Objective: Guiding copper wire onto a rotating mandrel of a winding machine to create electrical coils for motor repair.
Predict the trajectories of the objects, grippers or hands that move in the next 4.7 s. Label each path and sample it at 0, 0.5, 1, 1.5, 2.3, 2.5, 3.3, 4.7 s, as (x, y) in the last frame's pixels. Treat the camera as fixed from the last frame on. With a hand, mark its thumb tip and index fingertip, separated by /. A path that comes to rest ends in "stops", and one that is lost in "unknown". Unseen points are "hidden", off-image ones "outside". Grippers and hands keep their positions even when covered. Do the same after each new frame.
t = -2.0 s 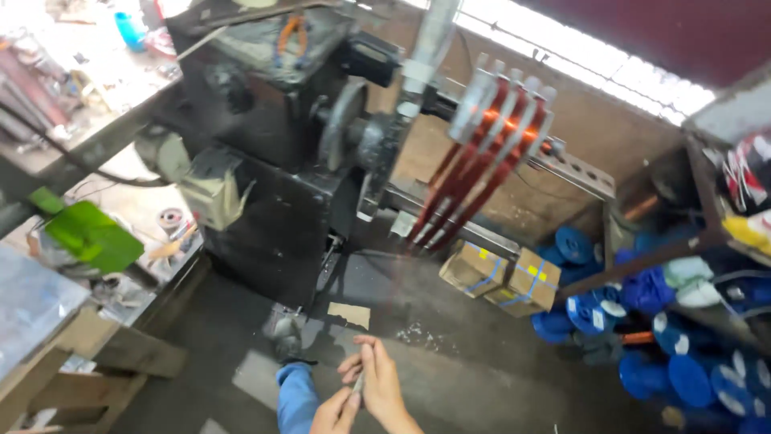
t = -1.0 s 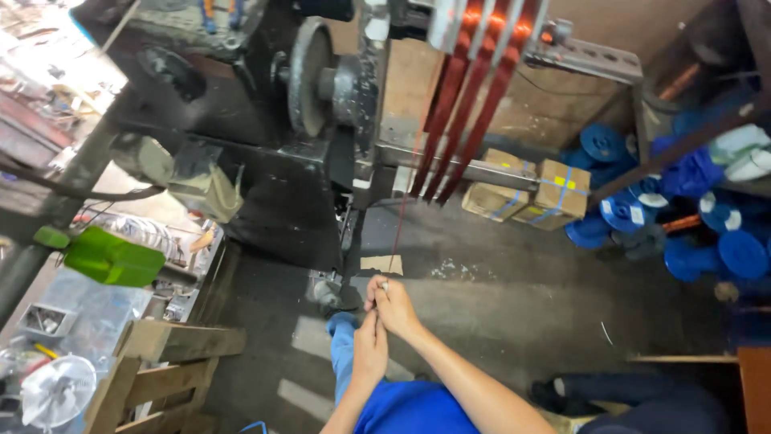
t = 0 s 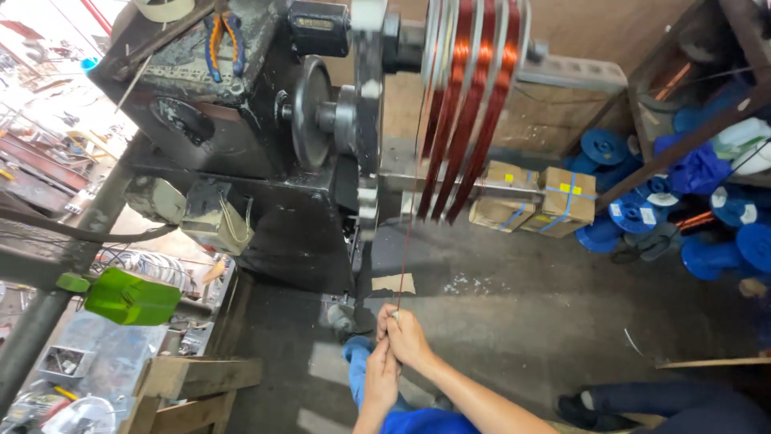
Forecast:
white wire guide tube: (393, 321) (397, 313) (395, 311) (393, 314) (393, 299) (392, 305) (397, 298) (397, 297)
left hand: (394, 345)/(404, 351) (395, 339)/(404, 344) (396, 333)/(404, 340) (397, 335)/(404, 340) (393, 323)/(402, 328) (395, 326)/(396, 337) (397, 323)/(400, 334) (400, 323)/(404, 331)
right hand: (391, 324)/(385, 330) (394, 317)/(388, 322) (393, 316)/(387, 322) (393, 317)/(386, 324) (391, 305)/(384, 310) (393, 309)/(385, 313) (393, 303)/(387, 308) (396, 303)/(389, 308)

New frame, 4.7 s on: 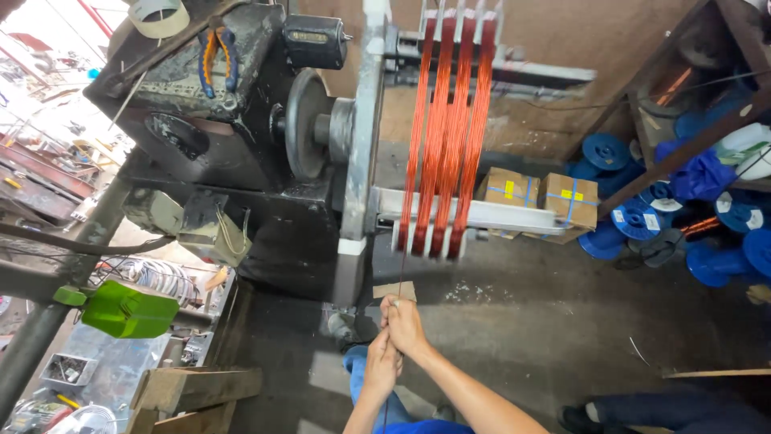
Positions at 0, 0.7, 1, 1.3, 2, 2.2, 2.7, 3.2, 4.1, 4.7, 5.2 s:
white wire guide tube: (394, 307) (393, 315) (394, 311) (396, 308) (396, 305) (397, 305) (404, 319) (396, 347) (397, 362) (417, 363) hidden
copper wire strand: (401, 275) (408, 261) (402, 272) (414, 258) (405, 274) (408, 271) (413, 267) (405, 275) outside outside (396, 433)
left hand: (397, 333)/(401, 341) (396, 343)/(401, 348) (396, 335)/(401, 346) (398, 330)/(403, 340) (398, 329)/(408, 336) (400, 331)/(407, 339) (404, 337)/(412, 340) (408, 365)/(406, 370) outside outside outside
right hand: (392, 314)/(385, 318) (390, 320)/(385, 325) (393, 314)/(387, 321) (395, 312)/(389, 317) (395, 308)/(389, 315) (395, 309)/(390, 315) (390, 311)/(392, 298) (396, 302)/(394, 298) (407, 297)/(402, 302) (424, 303)/(415, 298) (409, 285)/(406, 270)

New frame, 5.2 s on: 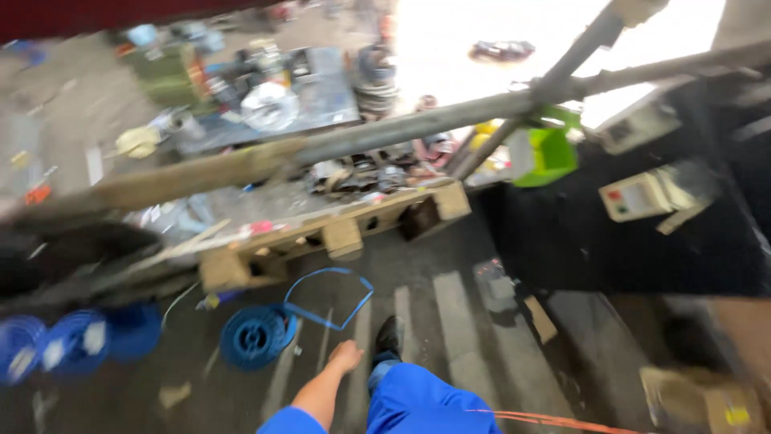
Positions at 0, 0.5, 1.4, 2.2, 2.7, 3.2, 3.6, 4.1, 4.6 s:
white wire guide tube: hidden hidden (586, 355) (667, 431) (664, 415) outside (725, 409) (666, 393) (664, 395)
copper wire strand: (554, 421) (599, 393) (687, 338) outside (748, 409) (636, 417) (650, 417) (743, 372) (734, 376)
left hand: (367, 349)/(359, 348) (391, 329)/(385, 332) (570, 341)/(557, 353) (733, 429)/outside (650, 402)/(646, 386) (544, 411)/(551, 412) (611, 411)/(607, 415) (619, 390)/(610, 403) (638, 396)/(612, 408)

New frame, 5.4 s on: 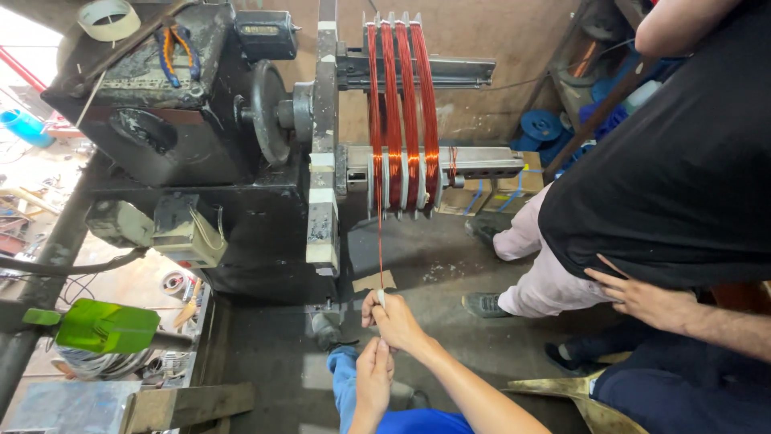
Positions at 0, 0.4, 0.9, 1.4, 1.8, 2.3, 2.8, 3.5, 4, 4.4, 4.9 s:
white wire guide tube: (382, 316) (381, 319) (384, 306) (383, 293) (379, 271) (379, 271) (373, 303) (376, 274) (375, 280) (374, 270) (380, 284)
copper wire strand: (381, 253) (378, 253) (380, 253) (381, 238) (381, 217) (379, 217) (374, 250) (378, 220) (375, 243) (375, 222) (381, 221)
left hand: (384, 340)/(388, 360) (384, 344)/(392, 360) (388, 338)/(397, 355) (385, 327)/(395, 344) (382, 308)/(392, 326) (380, 303)/(387, 322) (378, 330)/(383, 346) (381, 302)/(381, 319) (381, 309)/(380, 326) (379, 299)/(379, 316) (384, 312)/(382, 329)
right hand: (380, 313)/(366, 316) (373, 307)/(355, 302) (380, 304)/(369, 311) (379, 289)/(370, 297) (375, 272)/(367, 279) (373, 270)/(368, 278) (372, 301)/(365, 307) (374, 269)/(367, 278) (373, 278)/(368, 286) (371, 268)/(366, 277) (377, 281)/(369, 288)

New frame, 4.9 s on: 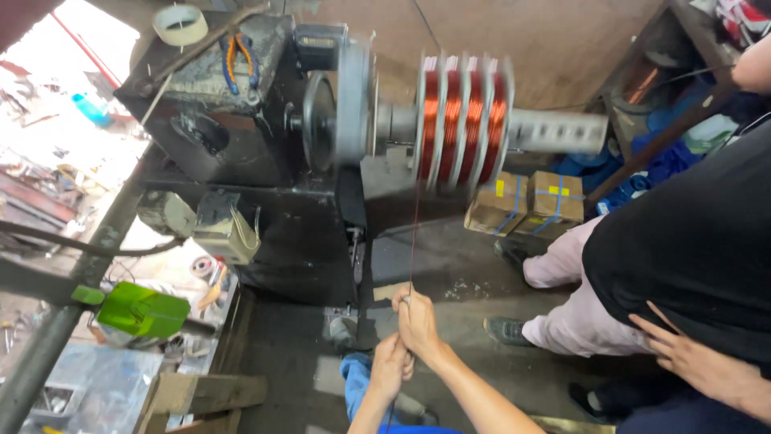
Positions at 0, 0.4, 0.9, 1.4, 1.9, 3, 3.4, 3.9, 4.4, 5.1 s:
white wire guide tube: (407, 305) (410, 297) (413, 290) (411, 291) (413, 287) (408, 295) (407, 296) (408, 292) stops
copper wire strand: (414, 241) (414, 258) (420, 241) (418, 251) (419, 247) (418, 238) (415, 258) (413, 259) (419, 245) (417, 230)
left hand: (408, 334)/(405, 351) (411, 329)/(409, 345) (414, 323)/(410, 340) stops
right hand: (405, 303)/(396, 308) (408, 297)/(400, 303) stops

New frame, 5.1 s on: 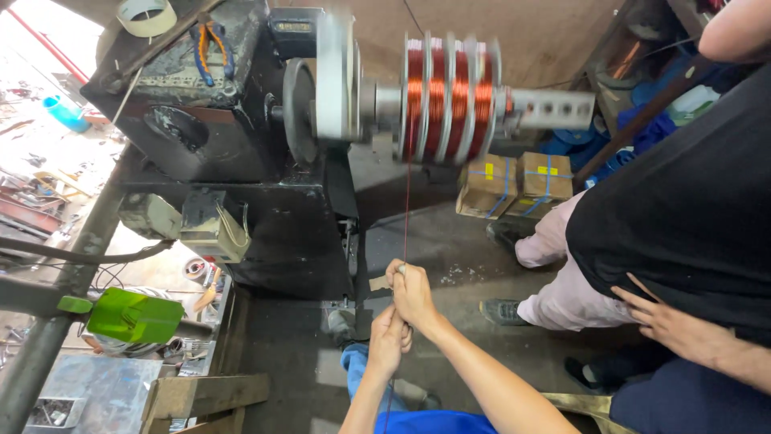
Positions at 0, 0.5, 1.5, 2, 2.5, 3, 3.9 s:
copper wire strand: (406, 217) (403, 249) (415, 233) (408, 236) (410, 242) (411, 229) (409, 234)

